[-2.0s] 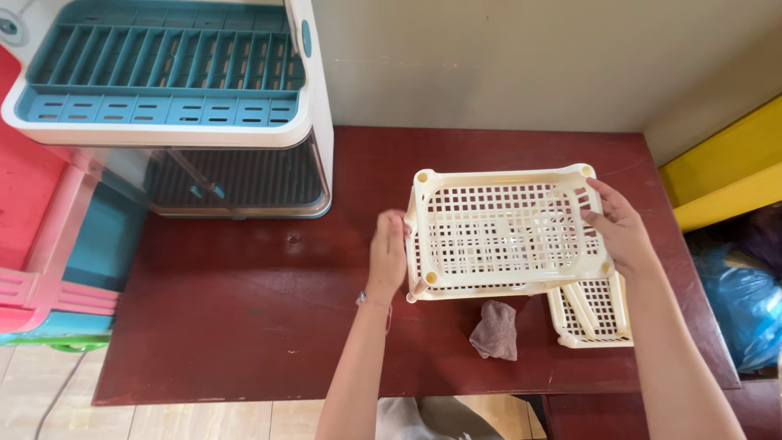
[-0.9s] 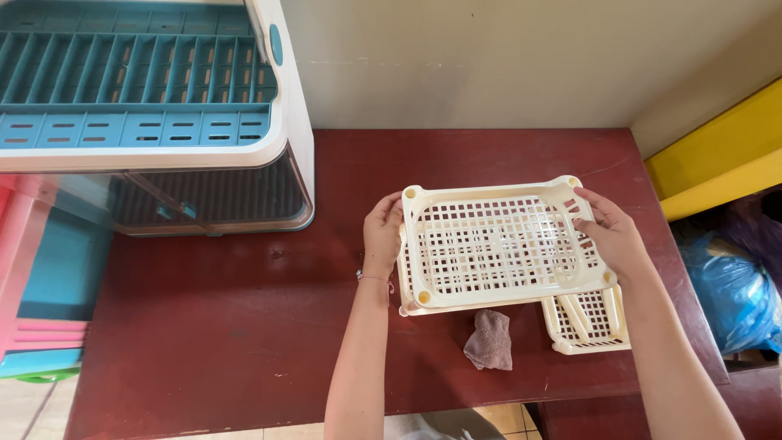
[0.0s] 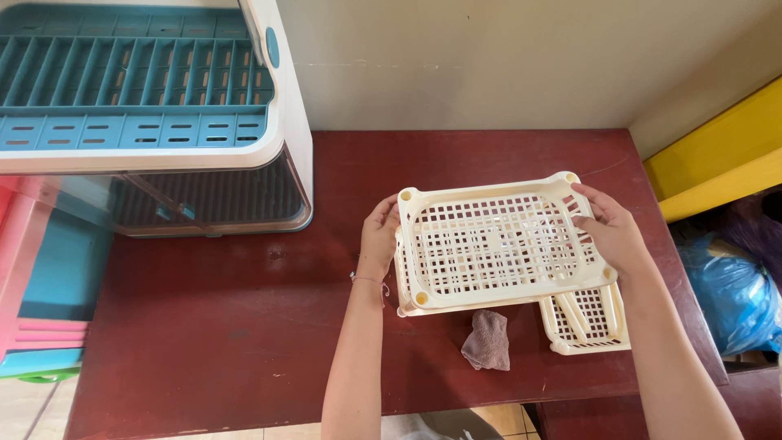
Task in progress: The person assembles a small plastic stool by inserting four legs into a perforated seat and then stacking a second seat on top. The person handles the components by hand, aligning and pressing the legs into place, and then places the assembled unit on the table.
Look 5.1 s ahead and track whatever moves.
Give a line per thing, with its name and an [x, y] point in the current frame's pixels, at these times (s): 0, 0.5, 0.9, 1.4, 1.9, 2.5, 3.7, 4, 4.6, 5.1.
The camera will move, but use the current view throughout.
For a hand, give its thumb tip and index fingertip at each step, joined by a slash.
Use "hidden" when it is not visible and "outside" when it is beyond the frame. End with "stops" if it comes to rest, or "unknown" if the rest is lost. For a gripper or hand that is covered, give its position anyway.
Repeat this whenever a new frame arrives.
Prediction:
right hand: [575, 220]/[574, 187] [573, 223]/[572, 189] [570, 218]/[572, 181] [558, 203]/[555, 187] [553, 208]/[554, 192] [552, 210]/[550, 192] [577, 290]/[571, 264] [577, 288]/[573, 265] [587, 296]/[582, 259] [439, 319]/[429, 285]

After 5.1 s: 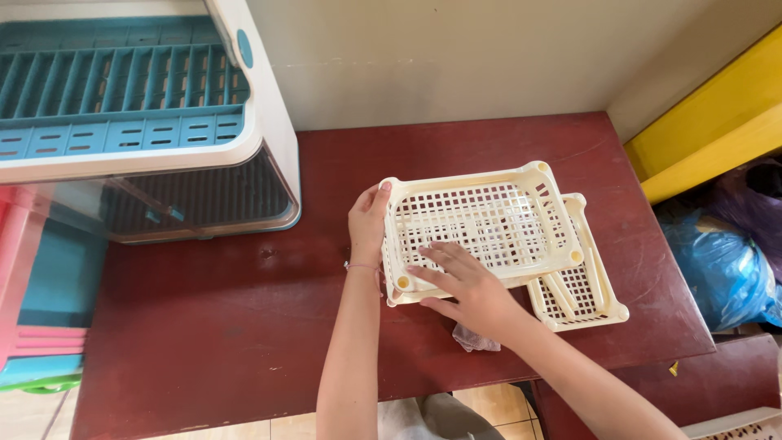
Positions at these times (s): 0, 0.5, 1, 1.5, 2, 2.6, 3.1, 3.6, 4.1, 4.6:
left hand: [385, 186]/[390, 185] [398, 237]/[393, 222] [414, 261]/[414, 236] [413, 259]/[418, 243] [408, 262]/[418, 248] [382, 249]/[415, 244] [381, 250]/[412, 242] [409, 263]/[414, 240] [416, 274]/[415, 249] [417, 270]/[414, 251]
right hand: [425, 300]/[414, 267] [416, 292]/[406, 273] [419, 294]/[418, 280] [417, 295]/[417, 281] [418, 296]/[418, 282] [419, 292]/[407, 272] [417, 291]/[420, 273] [418, 292]/[419, 279] [414, 283]/[405, 260] [418, 282]/[405, 265]

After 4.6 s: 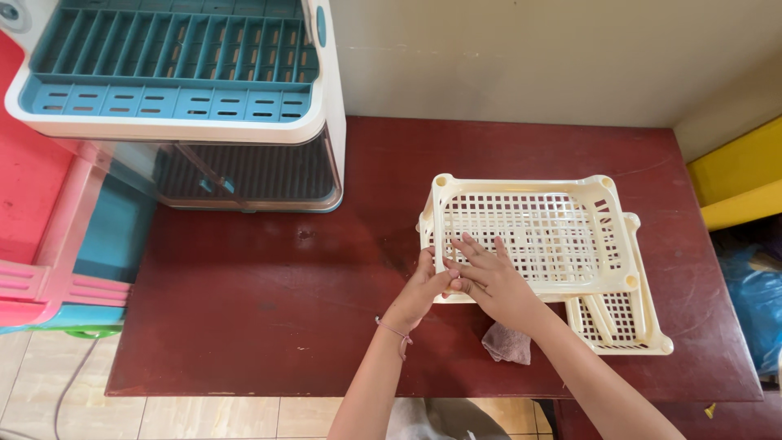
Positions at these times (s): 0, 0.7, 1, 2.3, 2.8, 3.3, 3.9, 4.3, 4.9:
cream perforated plastic tray: [532, 235] [521, 235] [518, 231] [488, 227] [484, 226] [488, 226] [498, 229] [518, 243] [515, 240]
cream perforated tray with four legs: [497, 254] [497, 254] [497, 254] [474, 247] [471, 242] [473, 240] [478, 250] [485, 256] [471, 249]
left hand: [454, 270]/[449, 251] [528, 274]/[528, 230] [551, 284]/[533, 244] [495, 307]/[493, 246] [573, 307]/[543, 245] [575, 295]/[544, 241] [447, 228]/[419, 193] [441, 224]/[417, 201] [427, 192]/[425, 205]
right hand: [455, 283]/[442, 264] [624, 247]/[635, 232] [620, 259]/[601, 247] [606, 223]/[588, 225] [586, 204]/[563, 209] [587, 202]/[572, 206] [571, 221]/[584, 190] [568, 195]/[583, 155] [445, 214]/[429, 180]

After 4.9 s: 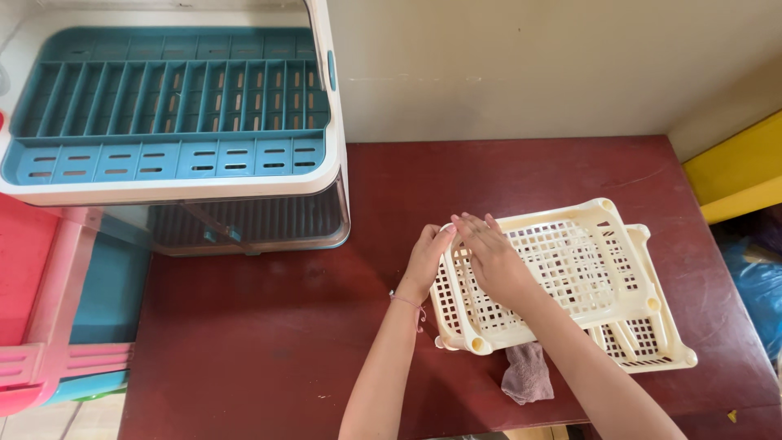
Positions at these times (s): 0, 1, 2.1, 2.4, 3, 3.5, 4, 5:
cream perforated plastic tray: [550, 275] [547, 273] [548, 270] [553, 273] [549, 271] [549, 276] [524, 269] [523, 266]
left hand: [450, 228]/[447, 240] [455, 231]/[448, 241] [487, 297]/[448, 271] [497, 331]/[474, 290] [484, 327]/[489, 327] [480, 323]/[482, 327] [509, 311]/[484, 267] [573, 292]/[527, 236]
right hand: [474, 252]/[456, 218] [469, 251]/[454, 217] [473, 332]/[468, 279] [484, 332]/[470, 286] [488, 318]/[470, 290] [501, 310]/[487, 282] [614, 278]/[613, 264] [578, 204]/[596, 172]

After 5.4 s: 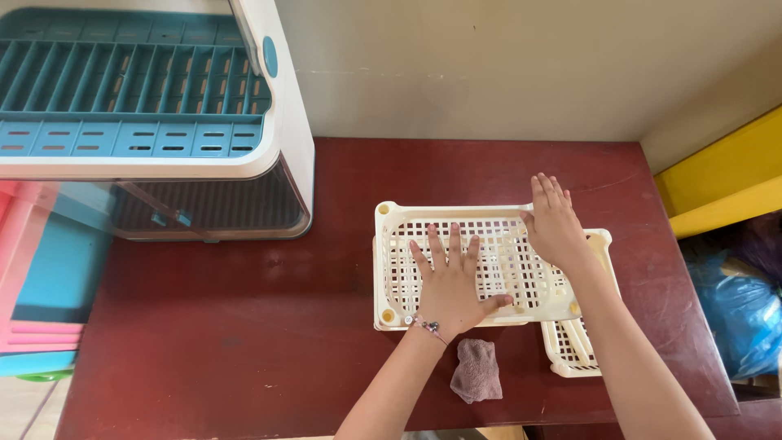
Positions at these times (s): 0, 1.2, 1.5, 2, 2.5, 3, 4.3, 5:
cream plastic tube leg: [583, 339] [583, 339] [583, 339] [577, 329] [572, 319] [567, 320] [629, 309] [613, 309]
left hand: [513, 301]/[471, 236] [403, 260]/[386, 225] [400, 260]/[375, 225] [395, 272]/[381, 242] [564, 333]/[555, 297] [565, 326]/[564, 305] stops
right hand: [524, 210]/[538, 178] [440, 333]/[406, 292] [435, 338]/[404, 293] [519, 315]/[517, 286] [571, 322]/[572, 306] [561, 329]/[569, 313] [605, 311]/[605, 293] [577, 310]/[592, 300]

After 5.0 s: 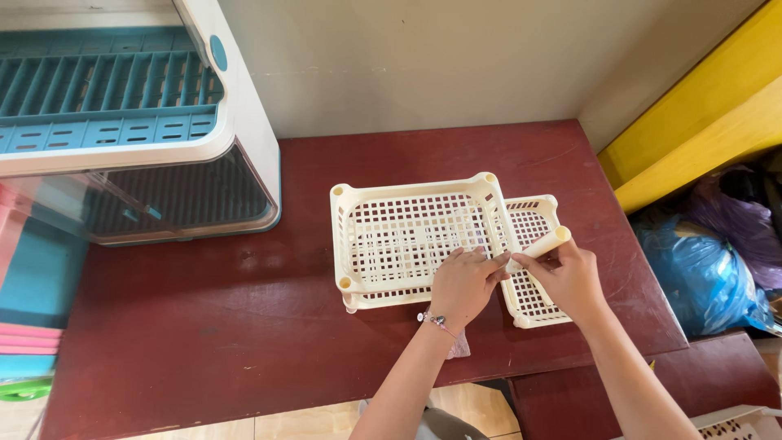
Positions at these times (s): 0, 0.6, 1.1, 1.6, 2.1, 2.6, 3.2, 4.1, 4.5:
cream plastic tube leg: [540, 247] [541, 251] [538, 249] [541, 252] [549, 262] [550, 260] [540, 249] stops
right hand: [518, 259]/[531, 249] [534, 259]/[529, 248] [540, 266]/[527, 241] [531, 263]/[527, 248] [538, 272]/[523, 263] [521, 270]/[525, 254] [521, 260]/[520, 253] [524, 254]/[529, 238] [536, 258]/[527, 241]

